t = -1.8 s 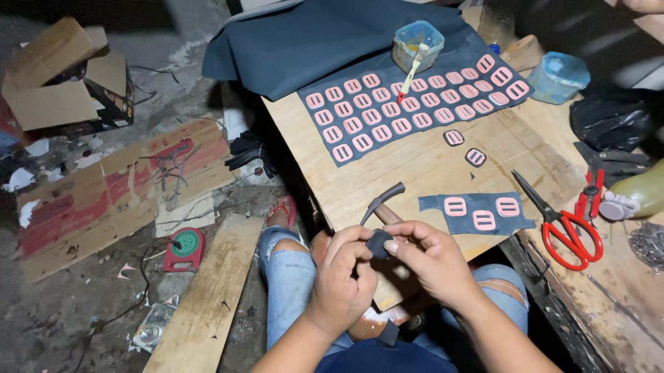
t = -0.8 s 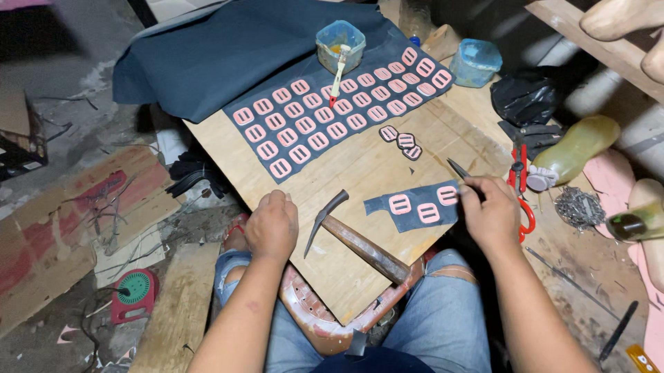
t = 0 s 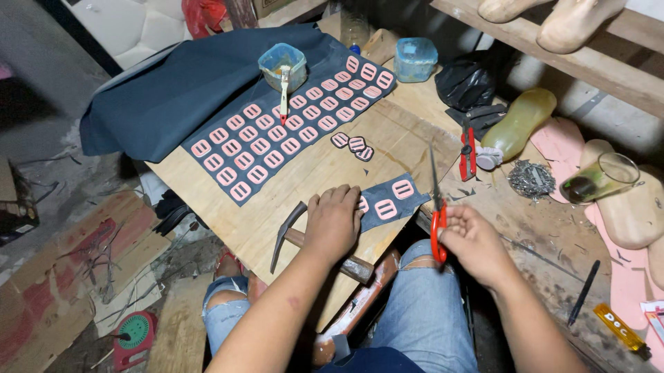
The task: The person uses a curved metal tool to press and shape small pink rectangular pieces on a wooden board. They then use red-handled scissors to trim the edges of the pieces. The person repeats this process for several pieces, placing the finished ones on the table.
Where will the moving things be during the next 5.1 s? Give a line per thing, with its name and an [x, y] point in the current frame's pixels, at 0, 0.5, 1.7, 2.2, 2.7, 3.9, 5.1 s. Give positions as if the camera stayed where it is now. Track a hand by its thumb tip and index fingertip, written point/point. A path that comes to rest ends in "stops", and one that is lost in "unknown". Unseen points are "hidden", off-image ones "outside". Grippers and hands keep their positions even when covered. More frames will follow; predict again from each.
red-handled scissors: [438, 216] [418, 269] [410, 252] [402, 283] [400, 282] [395, 276] [347, 283]
pink buckle piece on dark fabric: [362, 205] [367, 221] [351, 225] [336, 237] [335, 239] [333, 247] [266, 256]
pink buckle piece on dark fabric: [386, 209] [387, 205] [374, 208] [365, 224] [364, 222] [361, 229] [322, 230]
pink buckle piece on dark fabric: [403, 189] [383, 178] [361, 186] [360, 198] [355, 195] [352, 197] [316, 203]
left hand: [359, 212]/[358, 189] [359, 217]/[349, 189] [360, 225]/[340, 181] [343, 247]/[354, 210] [345, 246]/[353, 210] [341, 252]/[346, 207] [266, 250]/[252, 226]
right hand: [443, 232]/[442, 213] [418, 276]/[406, 277] [399, 265]/[395, 256] [402, 310]/[397, 294] [402, 308]/[396, 292] [400, 298]/[393, 288] [378, 289]/[368, 294]

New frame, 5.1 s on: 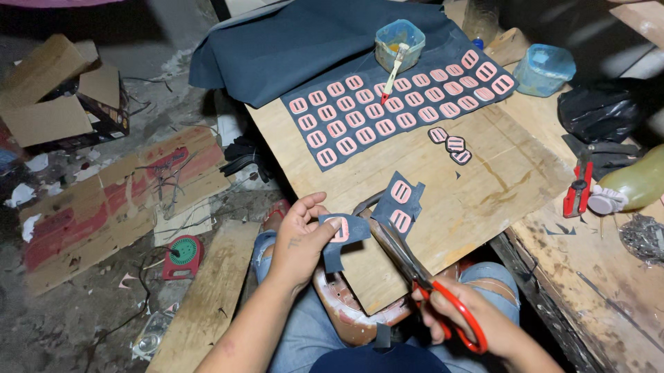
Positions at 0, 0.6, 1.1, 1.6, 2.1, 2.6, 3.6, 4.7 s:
red-handled scissors: [427, 283] [405, 288] [408, 292] [416, 296] [405, 295] [411, 297] [403, 295] [403, 293]
pink buckle piece on dark fabric: [337, 229] [361, 254] [358, 260] [351, 266] [359, 265] [340, 246] [349, 260] [354, 265]
left hand: [336, 223]/[326, 196] [363, 250]/[348, 226] [359, 254]/[345, 227] [356, 260]/[347, 230] [361, 262]/[353, 230] [341, 243]/[334, 226] [352, 255]/[346, 243] [356, 261]/[350, 249]
right hand: [434, 297]/[418, 298] [399, 301]/[394, 289] [406, 305]/[399, 303] [419, 311]/[413, 314] [400, 308]/[393, 302] [406, 312]/[399, 304] [398, 312]/[396, 305] [399, 304]/[392, 304]

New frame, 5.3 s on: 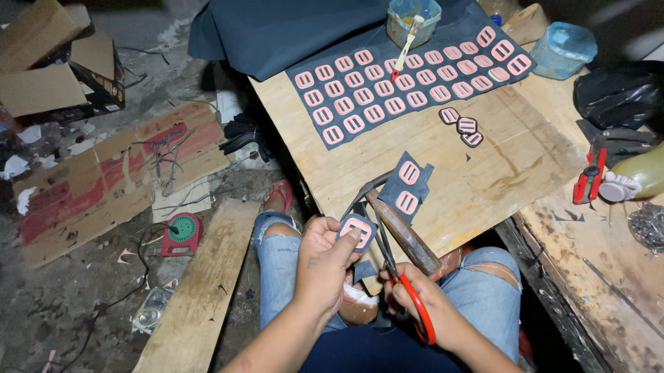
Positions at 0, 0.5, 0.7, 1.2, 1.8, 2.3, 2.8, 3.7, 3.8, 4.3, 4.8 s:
red-handled scissors: [398, 277] [404, 275] [414, 280] [449, 233] [486, 215] [438, 265] [413, 272] [413, 272] [413, 266] [421, 267] [420, 263]
pink buckle piece on dark fabric: [356, 232] [361, 236] [361, 239] [420, 247] [466, 217] stops
pink buckle piece on dark fabric: [406, 202] [406, 202] [406, 202] [406, 202] [401, 195] [361, 212] [365, 212] [370, 221] [374, 225] [375, 211] [386, 222]
pink buckle piece on dark fabric: [409, 172] [409, 172] [409, 172] [409, 172] [414, 168] [384, 198] [392, 193] [399, 199] [405, 202] hidden hidden
left hand: [354, 232]/[342, 226] [360, 235]/[346, 225] [362, 238]/[350, 225] [399, 255]/[399, 238] [391, 193]/[386, 186] [365, 208]/[349, 186] [370, 211]/[367, 190] [376, 220]/[373, 194] [381, 225]/[380, 198] [378, 211]/[367, 190] [389, 223]/[377, 203]
right hand: [394, 288]/[383, 279] [402, 286]/[392, 283] [411, 294]/[405, 290] [426, 253]/[435, 236] [470, 230]/[498, 231] [437, 280]/[427, 272] [411, 289]/[403, 283] [410, 288]/[403, 280] [410, 281]/[402, 274] [421, 282]/[404, 271] [419, 276]/[406, 268]

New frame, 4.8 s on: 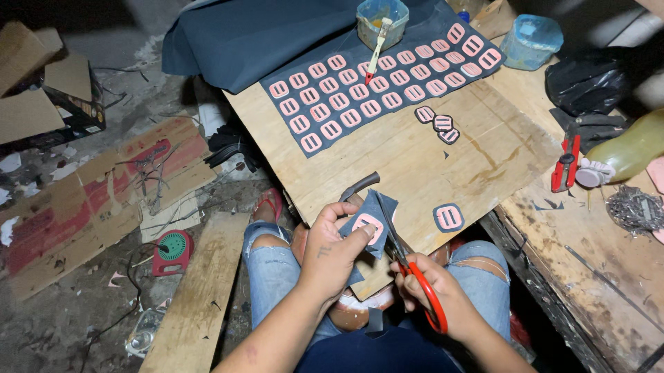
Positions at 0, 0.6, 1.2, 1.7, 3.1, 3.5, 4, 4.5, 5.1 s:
red-handled scissors: [407, 265] [418, 270] [411, 258] [413, 249] [422, 237] [393, 265] [399, 264] [412, 269] [402, 268]
pink buckle piece on dark fabric: [367, 228] [360, 223] [364, 231] [354, 224] [362, 246] [356, 236] [352, 234] [349, 240] [344, 229]
left hand: [371, 229]/[358, 210] [367, 223]/[355, 198] [365, 222]/[353, 202] [357, 216]/[348, 194] [364, 244]/[357, 230] [356, 235]/[346, 223] [353, 233]/[341, 216] [349, 239]/[341, 220] [347, 226]/[341, 214]
right hand: [406, 279]/[394, 271] [417, 285]/[410, 282] [410, 272]/[402, 269] [417, 262]/[418, 267] [400, 260]/[411, 237] [387, 280]/[381, 266] [396, 277]/[389, 271] [411, 287]/[414, 284] [402, 284]/[388, 273]

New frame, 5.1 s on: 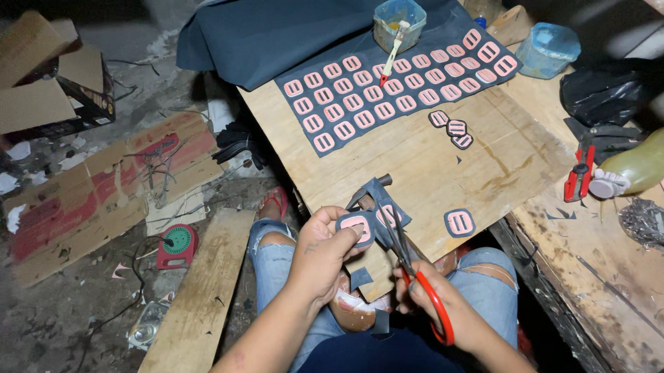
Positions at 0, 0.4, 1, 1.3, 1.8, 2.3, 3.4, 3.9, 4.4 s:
red-handled scissors: [411, 271] [402, 269] [417, 272] [426, 279] [460, 256] [440, 268] [410, 271] [408, 271] [414, 272]
pink buckle piece on dark fabric: [356, 230] [368, 234] [365, 236] [364, 242] [423, 195] stops
pink buckle piece on dark fabric: [387, 216] [387, 216] [387, 216] [387, 216] [398, 222] [376, 208] [367, 226] [376, 237] [369, 234]
left hand: [359, 227]/[353, 215] [371, 234]/[361, 220] [367, 237]/[359, 217] [362, 243]/[358, 220] [405, 199]/[408, 176] [377, 211]/[372, 200] [366, 219]/[363, 213] [377, 233]/[373, 224] [368, 232]/[366, 214]
right hand: [411, 288]/[396, 276] [399, 281]/[391, 271] [415, 287]/[408, 282] [427, 295]/[423, 291] [464, 266]/[445, 268] [440, 280]/[425, 276] [407, 285]/[397, 283] [405, 283]/[397, 276] [413, 285]/[405, 284]

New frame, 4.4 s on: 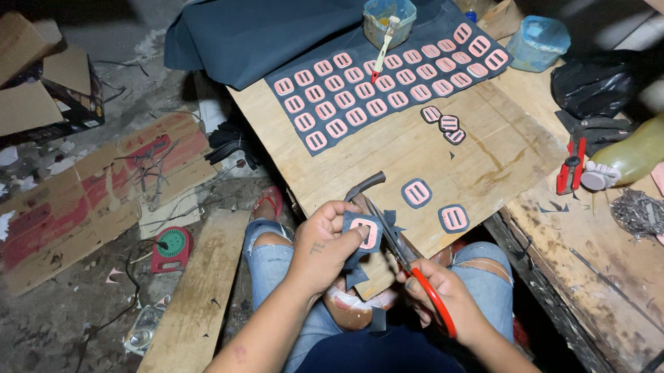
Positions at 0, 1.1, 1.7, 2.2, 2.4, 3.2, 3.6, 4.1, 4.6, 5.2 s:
red-handled scissors: [410, 269] [403, 270] [411, 274] [406, 271] [400, 275] [407, 270] [416, 279] [417, 274] [495, 177] [502, 170]
wooden-handled curved hammer: [390, 234] [390, 234] [390, 234] [390, 234] [390, 234] [390, 234] [390, 234] [390, 234] [390, 234] [372, 224]
pink buckle piece on dark fabric: [363, 233] [363, 228] [360, 231] [357, 223] [358, 221] [367, 230] [361, 232] [367, 243] [317, 218] [302, 208]
left hand: [362, 231]/[360, 213] [367, 228]/[359, 218] [363, 232]/[361, 218] [356, 222]/[347, 212] [359, 219]/[353, 210] [365, 225]/[355, 215] [360, 231]/[350, 215] [369, 241]/[360, 220] [320, 215]/[315, 199] [299, 203]/[297, 196]
right hand: [409, 283]/[401, 282] [400, 283]/[388, 276] [410, 288]/[404, 285] [412, 287]/[391, 279] [400, 290]/[384, 280] [408, 284]/[396, 281] [415, 294]/[408, 289] [415, 288]/[409, 286] [495, 199]/[521, 190] [414, 252]/[428, 231]

